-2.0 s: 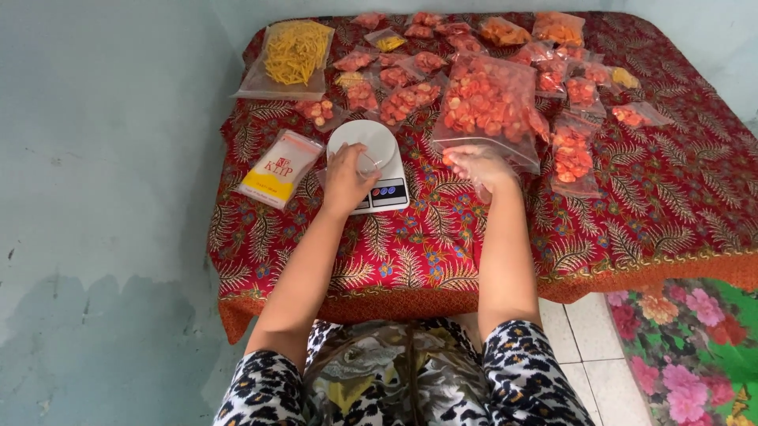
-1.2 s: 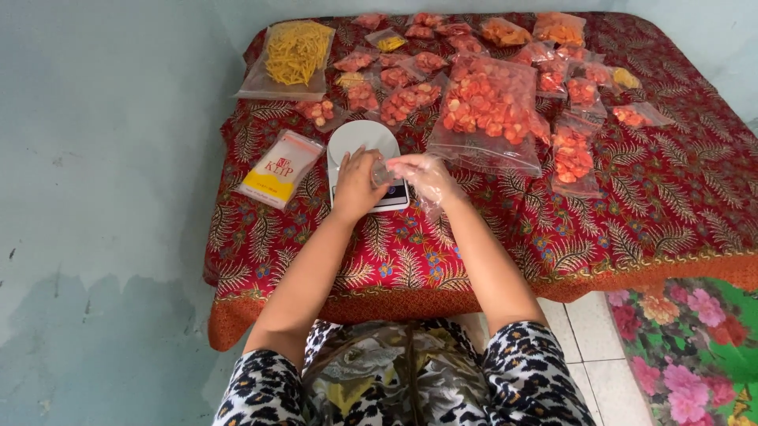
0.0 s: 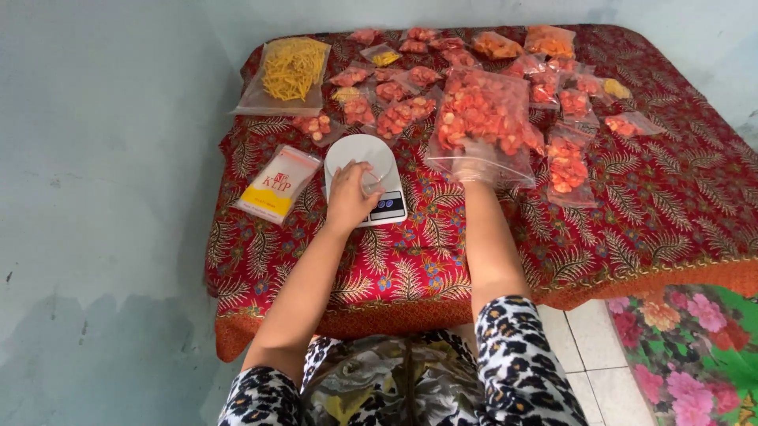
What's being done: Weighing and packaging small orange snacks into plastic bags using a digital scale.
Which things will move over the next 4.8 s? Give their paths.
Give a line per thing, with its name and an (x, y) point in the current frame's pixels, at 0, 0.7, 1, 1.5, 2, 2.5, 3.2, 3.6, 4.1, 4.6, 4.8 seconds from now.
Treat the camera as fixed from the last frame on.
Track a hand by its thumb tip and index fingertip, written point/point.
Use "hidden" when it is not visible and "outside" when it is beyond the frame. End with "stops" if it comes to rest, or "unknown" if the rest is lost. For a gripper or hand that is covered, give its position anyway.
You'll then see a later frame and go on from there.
handful of orange snacks: hidden hidden hidden hidden hidden hidden (445, 177) (378, 185) (393, 187) (386, 178) hidden
right hand: (455, 150)/(457, 146) (457, 157)/(460, 150) (464, 150)/(468, 144) (461, 145)/(463, 142) (449, 155)/(457, 144) (447, 159)/(448, 156) (439, 167)/(452, 168) (379, 192)/(381, 188) (378, 197)/(378, 189) (380, 179)/(391, 165) (375, 191)/(376, 188)

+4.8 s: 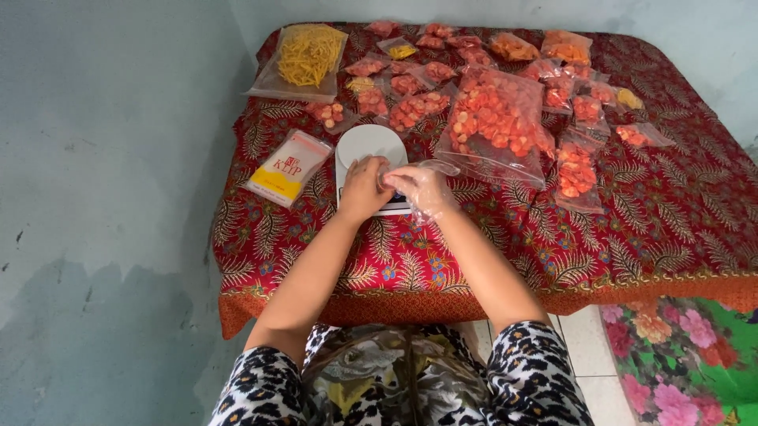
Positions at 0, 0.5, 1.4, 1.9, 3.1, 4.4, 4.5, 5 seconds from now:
right hand: (389, 179)/(390, 177) (454, 179)/(448, 176) (460, 153)/(463, 140) (462, 150)/(467, 144) (396, 175)/(399, 163) (485, 194)/(511, 168) (470, 176)/(480, 168) (460, 150)/(462, 138)

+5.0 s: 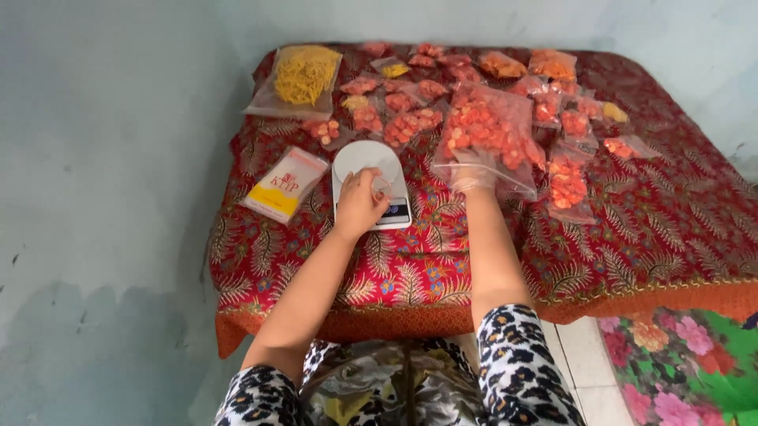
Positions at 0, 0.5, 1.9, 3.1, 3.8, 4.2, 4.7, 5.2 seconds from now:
handful of orange snacks: hidden hidden (469, 170) (395, 183) (379, 176) (380, 174) (366, 174) hidden
left hand: (386, 202)/(378, 175) (385, 200)/(377, 174) (387, 200)/(379, 173) (388, 195)/(374, 167) (383, 190)/(369, 163) (386, 192)/(368, 164) (382, 190)/(365, 162) (387, 185)/(362, 155)
right hand: (450, 162)/(451, 151) (468, 154)/(471, 155) (465, 176)/(469, 170) (393, 192)/(393, 180) (382, 183)/(376, 170) (379, 186)/(378, 172) (373, 176)/(370, 165) (380, 150)/(388, 152)

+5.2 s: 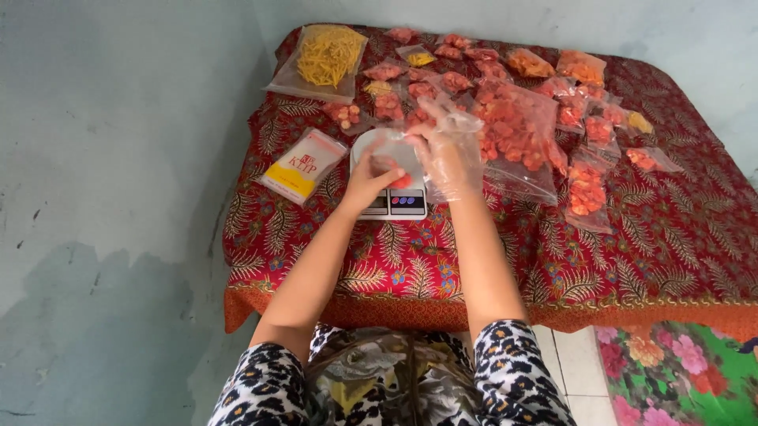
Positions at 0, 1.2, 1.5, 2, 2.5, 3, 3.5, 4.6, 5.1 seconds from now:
small clear zip bag: (394, 166) (400, 147) (403, 153) (402, 148) (391, 145) (386, 143) (387, 141) (388, 145) (392, 148)
left hand: (407, 175)/(384, 142) (393, 161)/(392, 151) (395, 165)/(394, 152) (402, 175)/(397, 162) (393, 171)/(388, 161) (388, 169)/(381, 153) (388, 168)/(382, 152) (389, 171)/(384, 157) (393, 174)/(388, 160)
right hand: (405, 137)/(413, 141) (412, 165)/(414, 159) (412, 171)/(414, 162) (413, 174)/(412, 160) (461, 181)/(462, 178) (478, 174)/(491, 179) (475, 167)/(478, 160) stops

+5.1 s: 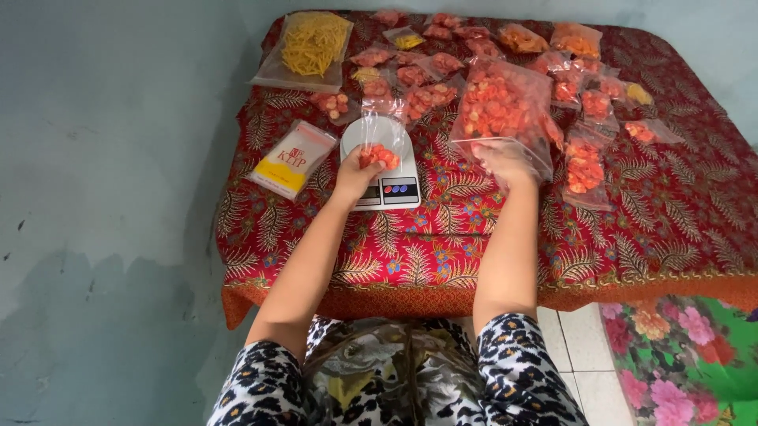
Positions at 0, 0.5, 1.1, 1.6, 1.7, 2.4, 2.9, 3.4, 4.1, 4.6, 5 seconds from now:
small clear zip bag: (381, 137) (397, 149) (399, 156) (399, 156) (399, 155) (385, 141) (387, 142) (386, 142) (388, 143) (399, 152) (396, 153)
handful of orange snacks: (477, 150) (453, 146) (428, 133) (422, 137) (413, 150) hidden hidden hidden hidden hidden hidden
handful of orange snacks: hidden hidden hidden hidden hidden hidden hidden hidden (479, 156) (435, 124) (402, 125)
left hand: (384, 165)/(379, 150) (390, 176)/(389, 160) (393, 181)/(392, 167) (394, 180)/(392, 164) (395, 179)/(392, 163) (388, 167)/(384, 153) (389, 168)/(384, 154) (388, 168)/(385, 155) (391, 171)/(388, 154) (394, 177)/(394, 161) (395, 178)/(394, 162)
right hand: (472, 148)/(473, 144) (450, 150)/(447, 145) (436, 133)/(433, 125) (426, 135)/(422, 128) (430, 130)/(425, 124) (463, 170)/(482, 152) (466, 143)/(475, 124) (470, 148)/(475, 140) (474, 156)/(480, 154) (438, 133)/(437, 121) (399, 126)/(400, 125)

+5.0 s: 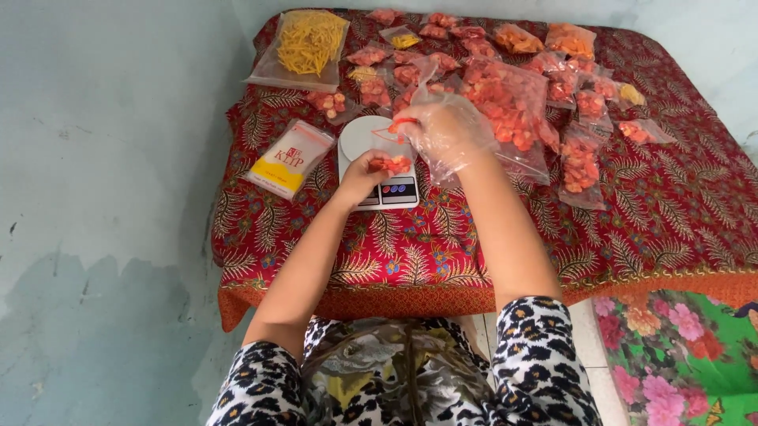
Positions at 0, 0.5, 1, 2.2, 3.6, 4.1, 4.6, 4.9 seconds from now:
small clear zip bag: (393, 151) (393, 151) (386, 139) (377, 132) (379, 135) (381, 137) (399, 150) (404, 160)
left hand: (393, 177)/(391, 161) (394, 176)/(392, 158) (391, 167)/(382, 143) (383, 163)/(369, 138) (384, 164)/(374, 141) (383, 158)/(378, 145) (392, 172)/(388, 156) (395, 179)/(391, 163)
right hand: (399, 125)/(399, 124) (397, 120)/(396, 120) (444, 121)/(447, 136) (465, 149)/(473, 140) (466, 138)/(475, 139) (470, 139)/(473, 135) (457, 148)/(452, 147) (451, 149)/(446, 143)

